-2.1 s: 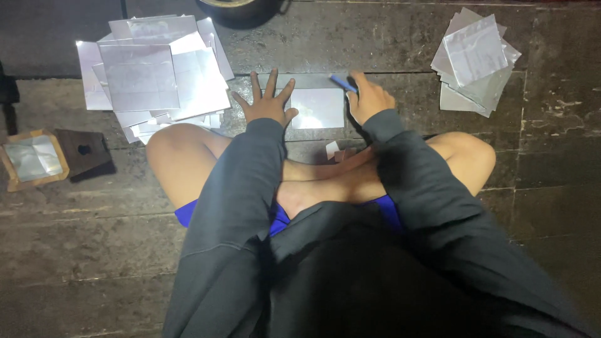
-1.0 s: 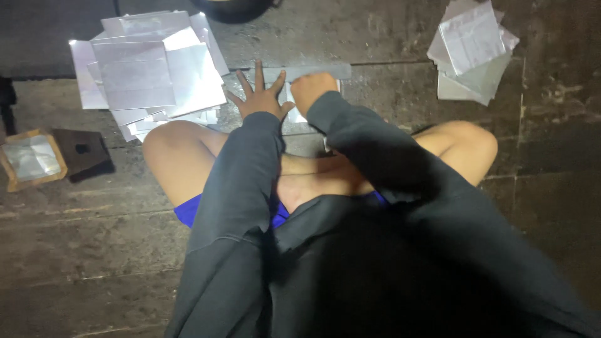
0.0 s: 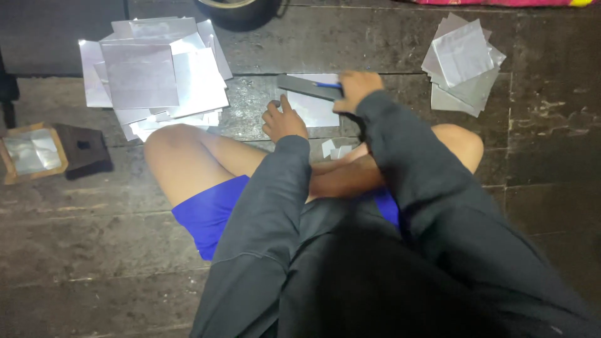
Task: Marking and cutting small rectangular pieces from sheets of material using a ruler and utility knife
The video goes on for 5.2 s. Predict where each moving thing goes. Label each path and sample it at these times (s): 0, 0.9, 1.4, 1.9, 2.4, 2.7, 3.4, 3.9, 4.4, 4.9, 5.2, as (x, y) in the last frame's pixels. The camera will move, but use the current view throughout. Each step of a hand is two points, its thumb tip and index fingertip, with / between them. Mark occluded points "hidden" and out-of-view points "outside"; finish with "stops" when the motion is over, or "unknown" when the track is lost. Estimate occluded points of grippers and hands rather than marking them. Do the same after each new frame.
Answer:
blue utility knife: (329, 85) (359, 69) (310, 92) (321, 78) (345, 75) (330, 92) (334, 91) (294, 93) (311, 91) (326, 90) (357, 103)
metal ruler: (324, 91) (340, 65) (301, 99) (297, 86) (302, 85) (295, 82) (297, 82) (295, 83) (294, 82) (316, 93) (357, 103)
left hand: (292, 113)/(282, 99) (299, 122)/(296, 126) (312, 121)/(309, 129) (296, 128)/(297, 111) (299, 120)/(289, 80) (303, 119)/(290, 79) (299, 114)/(280, 77) (299, 115)/(281, 75) (299, 113)/(282, 74) (301, 124)/(282, 104) (318, 124)/(293, 107)
right hand: (334, 109)/(343, 90) (350, 94)/(358, 77) (317, 110)/(317, 95) (316, 99)/(325, 77) (334, 101)/(347, 76) (330, 131)/(334, 76) (330, 120)/(337, 80) (305, 102)/(309, 96) (366, 86)/(373, 88) (339, 104)/(340, 81) (356, 116)/(364, 107)

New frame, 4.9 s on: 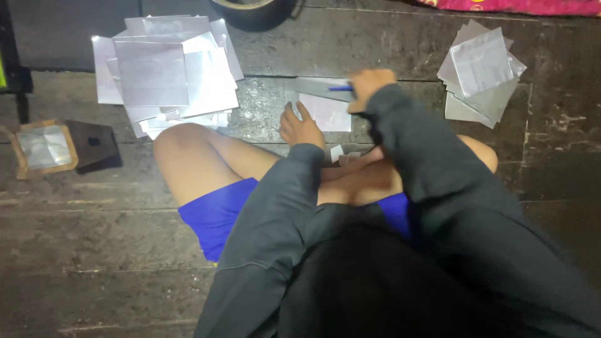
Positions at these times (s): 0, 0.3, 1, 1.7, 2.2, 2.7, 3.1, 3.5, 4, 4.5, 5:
blue utility knife: (341, 88) (371, 103) (372, 83) (336, 74) (359, 70) (313, 90) (326, 88) (337, 86) (351, 85) (445, 58) (499, 78)
metal ruler: (331, 90) (371, 103) (362, 80) (314, 83) (316, 78) (317, 77) (318, 77) (316, 78) (337, 91) (390, 85) (390, 85)
square silvery sheet: (325, 106) (333, 104) (321, 102) (329, 105) (328, 101) (323, 103) (324, 102) (330, 100) (329, 107) (308, 72) (267, 80)
square silvery sheet: (482, 62) (482, 62) (482, 62) (482, 62) (482, 62) (482, 62) (482, 62) (482, 62) (482, 62) (490, 57) (484, 76)
left hand: (313, 122)/(295, 100) (330, 122)/(305, 104) (302, 122)/(292, 124) (303, 111)/(299, 77) (305, 108)/(299, 75) (307, 108)/(301, 75) (304, 107)/(301, 76) (305, 107)/(300, 77) (334, 125)/(302, 95) (286, 98)/(283, 93) (239, 97)/(236, 88)
right hand: (353, 103)/(355, 80) (369, 116)/(378, 107) (364, 103)/(367, 86) (332, 92)/(339, 72) (355, 85)/(366, 68) (329, 96)/(331, 94) (319, 93)/(322, 97) (383, 90)/(386, 92) (361, 102)/(365, 79) (432, 77)/(456, 60) (471, 88)/(514, 100)

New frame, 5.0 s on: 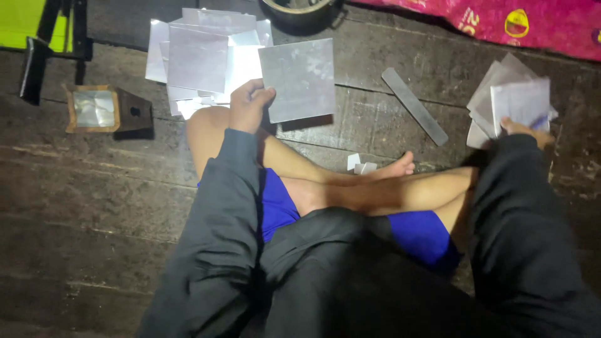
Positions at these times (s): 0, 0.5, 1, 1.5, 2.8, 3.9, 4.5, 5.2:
blue utility knife: (537, 111) (586, 135) (567, 100) (412, 91) (414, 78) hidden (354, 88) (391, 97)
metal ruler: (414, 106) (414, 106) (414, 106) (421, 102) (343, 83) (346, 79) (347, 90) (380, 98)
square silvery sheet: (298, 80) (235, 62) (243, 65) stops
square silvery sheet: (521, 107) (546, 104) (509, 69) (353, 110) (353, 105) (357, 104) (354, 111) (353, 105)
left hand: (269, 93)/(268, 84) (237, 82)/(222, 65) (295, 97)/(289, 85) (328, 126)/(323, 120) (337, 118)/(328, 82) (334, 115)/(329, 81) (337, 120)/(314, 86) (337, 121)/(329, 106)
right hand: (506, 118)/(552, 136) (559, 132)/(561, 135) (515, 107)/(530, 101) (389, 114)/(412, 99) (412, 92)/(413, 86) (345, 95)/(345, 100) (363, 98)/(364, 77) (385, 119)/(399, 107)

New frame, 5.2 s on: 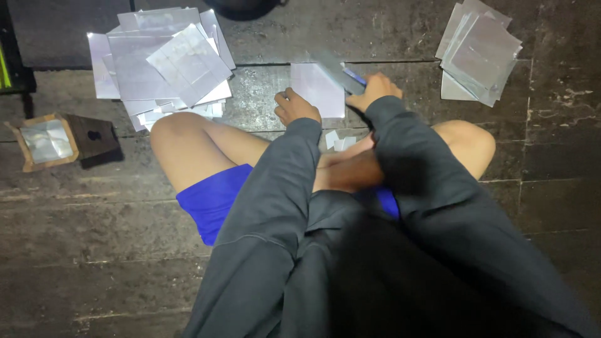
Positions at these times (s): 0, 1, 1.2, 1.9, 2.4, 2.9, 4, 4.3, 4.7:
blue utility knife: (355, 76) (349, 72) (356, 66) (324, 84) (386, 43) (309, 84) (330, 80) (371, 90) (341, 77)
metal ruler: (344, 79) (331, 69) (339, 58) (307, 80) (314, 76) (314, 73) (330, 84) (368, 95) (336, 82)
square silvery sheet: (317, 90) (318, 90) (322, 99) (322, 102) (326, 98) (317, 97) (327, 99) (326, 97) (319, 95)
left hand: (305, 109)/(294, 95) (308, 117)/(307, 121) (312, 124)/(308, 127) (320, 123)/(312, 129) (309, 107)/(303, 75) (308, 102)/(304, 72) (313, 104)/(294, 88) (308, 103)/(293, 88) (305, 88)/(286, 84)
right hand: (352, 100)/(365, 84) (344, 89)/(349, 70) (348, 85)/(352, 67) (328, 89)/(328, 82) (391, 56)/(394, 49) (319, 87)/(320, 89) (346, 97)/(348, 78) (367, 104)/(379, 94) (333, 93)/(336, 91)

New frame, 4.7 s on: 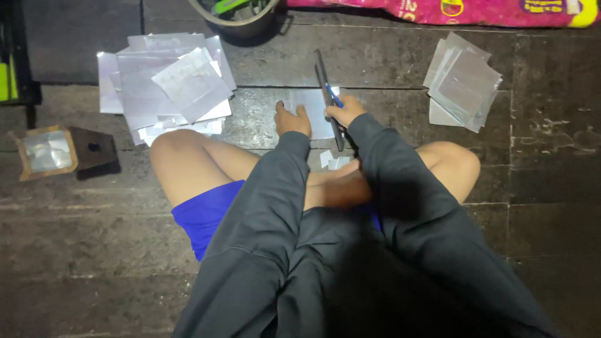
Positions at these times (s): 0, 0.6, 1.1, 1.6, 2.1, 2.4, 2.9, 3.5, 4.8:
blue utility knife: (334, 97) (345, 91) (304, 100) (321, 78) (351, 89) (348, 88) (306, 106) hidden (355, 92)
metal ruler: (330, 101) (334, 89) (294, 101) (303, 93) (302, 93) (301, 93) (302, 94) (305, 94) (345, 93)
left hand: (300, 107)/(282, 103) (303, 137)/(299, 141) (310, 132)/(301, 137) (301, 122)/(300, 96) (303, 122)/(298, 96) (303, 121)/(297, 95) (297, 119)/(295, 94) (299, 121)/(296, 93) (297, 110)/(288, 107)
right hand: (327, 112)/(330, 110) (336, 109)/(341, 90) (306, 111)/(307, 97) (312, 104)/(326, 79) (347, 103)/(350, 89) (341, 100)/(351, 88) (319, 110)/(315, 108) (344, 105)/(345, 109) (341, 105)/(345, 109)

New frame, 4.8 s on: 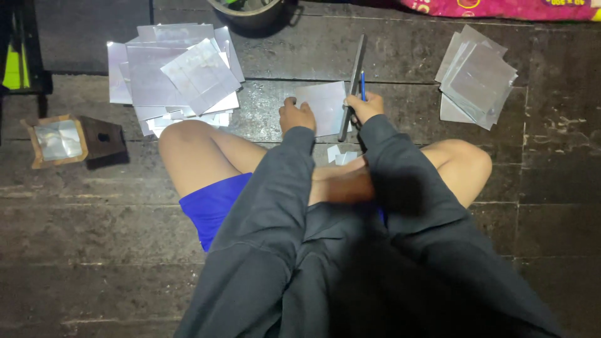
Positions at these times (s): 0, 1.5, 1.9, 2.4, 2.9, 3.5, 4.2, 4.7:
blue utility knife: (363, 86) (317, 86) (368, 81) (307, 97) (317, 92) (328, 85) (407, 74) (501, 100)
metal ruler: (353, 87) (303, 87) (307, 88) (308, 86) (309, 84) (307, 86) (378, 73) (389, 83)
square silvery sheet: (321, 110) (319, 108) (318, 108) (312, 107) (322, 105) (327, 105) (312, 105) (291, 98)
left hand: (304, 104)/(295, 100) (312, 129)/(304, 122) (302, 110)/(298, 87) (305, 113)/(295, 83) (296, 109)/(289, 79) (322, 122)/(293, 103) (322, 132)/(290, 103) (267, 114)/(259, 106)
right hand: (348, 99)/(353, 104) (321, 95)/(320, 83) (357, 92)/(367, 83) (320, 100)/(318, 99) (299, 91)/(298, 94) (335, 102)/(335, 84) (399, 94)/(417, 78) (471, 110)/(494, 114)

